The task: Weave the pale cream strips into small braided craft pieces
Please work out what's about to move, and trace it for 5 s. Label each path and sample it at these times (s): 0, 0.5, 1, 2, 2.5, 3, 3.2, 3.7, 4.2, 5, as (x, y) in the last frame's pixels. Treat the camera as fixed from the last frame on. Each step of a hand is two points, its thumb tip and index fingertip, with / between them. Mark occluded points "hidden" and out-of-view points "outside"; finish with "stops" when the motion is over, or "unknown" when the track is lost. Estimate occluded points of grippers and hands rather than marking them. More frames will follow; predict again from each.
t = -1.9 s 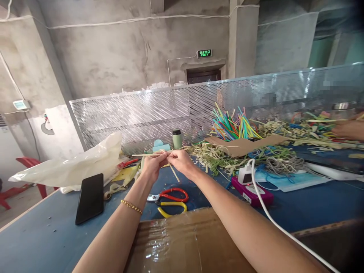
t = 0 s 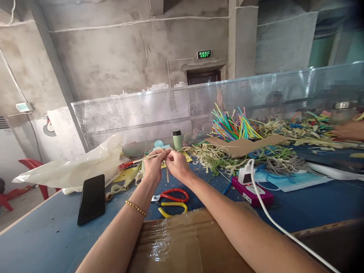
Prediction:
pale cream woven strip: (166, 152) (168, 152) (170, 153) (168, 150) (172, 156) (172, 157) (172, 158) (174, 161) stops
left hand: (169, 152)/(165, 155) (172, 153)/(169, 152) (174, 152)/(171, 155) (171, 152)/(169, 151) (176, 155)/(178, 156) (177, 155)/(177, 158) (178, 156)/(177, 161) (179, 166)/(177, 166) (179, 161)/(177, 162) (181, 162)/(176, 162)
right hand: (168, 160)/(168, 162) (170, 148)/(169, 156) (171, 149)/(172, 153) (186, 137)/(184, 145) (172, 151)/(173, 152) (172, 152)/(173, 154) (172, 152)/(173, 155) (171, 158)/(170, 160) (171, 155)/(173, 157) (173, 154)/(172, 157)

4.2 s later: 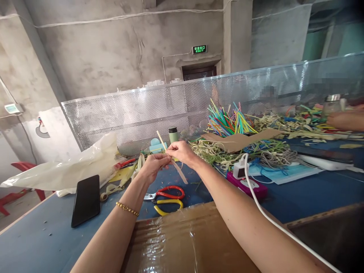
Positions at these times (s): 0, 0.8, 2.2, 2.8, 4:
pale cream woven strip: (170, 158) (169, 157) (157, 153) (161, 152) (157, 155)
left hand: (174, 158)/(172, 159) (176, 158)/(172, 159) (162, 154)/(159, 151) (166, 154)/(165, 154) (161, 150)/(158, 153)
right hand: (166, 152)/(168, 154) (168, 151)/(168, 154) (161, 152)/(160, 155) (166, 153)/(165, 153) (164, 159)/(155, 163)

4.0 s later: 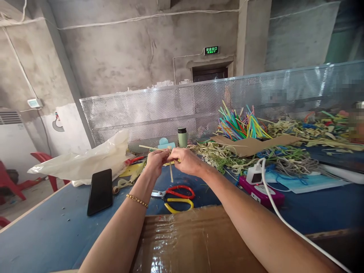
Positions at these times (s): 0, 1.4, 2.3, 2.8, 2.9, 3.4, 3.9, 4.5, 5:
pale cream woven strip: (169, 154) (179, 156) stops
left hand: (172, 150)/(170, 153) (183, 157)/(181, 161) (183, 157)/(182, 159) (182, 156)/(178, 157) (182, 155)/(177, 156) (183, 158)/(181, 158) (181, 157)/(177, 158) (182, 156)/(178, 156) (182, 157)/(178, 154)
right hand: (176, 159)/(167, 162) (178, 150)/(180, 154) (176, 149)/(182, 152) (176, 152)/(180, 152) (176, 151)/(180, 152) (176, 147)/(180, 148) (175, 152)/(179, 150) (177, 149)/(179, 148) (179, 147)/(182, 146)

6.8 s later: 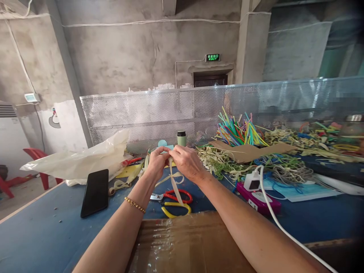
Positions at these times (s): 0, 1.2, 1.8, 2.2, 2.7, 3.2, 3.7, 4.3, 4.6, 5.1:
pale cream woven strip: (170, 158) (175, 157) (178, 158) (178, 157) (174, 155) (169, 159) (170, 160) (175, 157) stops
left hand: (174, 155)/(171, 153) (179, 158)/(175, 161) (183, 162)/(178, 164) (182, 162)/(179, 162) (179, 154)/(175, 156) (173, 159)/(170, 158) (174, 156)/(174, 154) (178, 159)/(176, 151) (176, 154)/(172, 147) (181, 157)/(175, 160)
right hand: (173, 155)/(172, 160) (178, 147)/(180, 148) (181, 143)/(184, 146) (180, 144)/(183, 146) (176, 148)/(177, 150) (171, 154)/(171, 158) (173, 153)/(172, 157) (178, 151)/(181, 156) (176, 147)/(178, 155) (177, 153)/(181, 158)

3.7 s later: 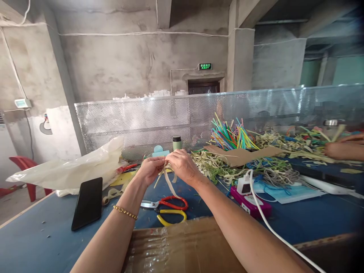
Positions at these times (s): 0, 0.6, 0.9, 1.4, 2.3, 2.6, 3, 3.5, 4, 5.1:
pale cream woven strip: (165, 166) (170, 163) (169, 161) (170, 161) (175, 161) (175, 161) (177, 165) stops
left hand: (169, 162)/(169, 160) (173, 165)/(171, 157) (170, 160)/(167, 153) (175, 163)/(170, 166) (178, 164)/(174, 170) (179, 169)/(176, 166) (181, 168)/(178, 173) (176, 165)/(174, 165) (177, 166)/(173, 168) (180, 171)/(174, 172)
right hand: (168, 159)/(167, 163) (173, 157)/(176, 162) (171, 153)/(173, 161) (171, 158)/(176, 163) (175, 157)/(171, 154) (173, 155)/(173, 154) (172, 150)/(172, 152) (172, 151)/(173, 152) (172, 150)/(175, 153) (174, 150)/(176, 153)

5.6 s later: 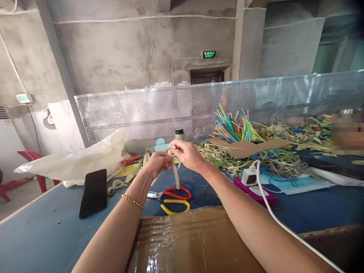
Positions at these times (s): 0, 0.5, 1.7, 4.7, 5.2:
pale cream woven strip: (171, 158) (169, 155) (173, 153) (166, 154) (171, 150)
right hand: (170, 149)/(170, 152) (172, 150)/(171, 153) (172, 148)/(171, 152) (167, 155)/(165, 157) (168, 151)/(170, 155)

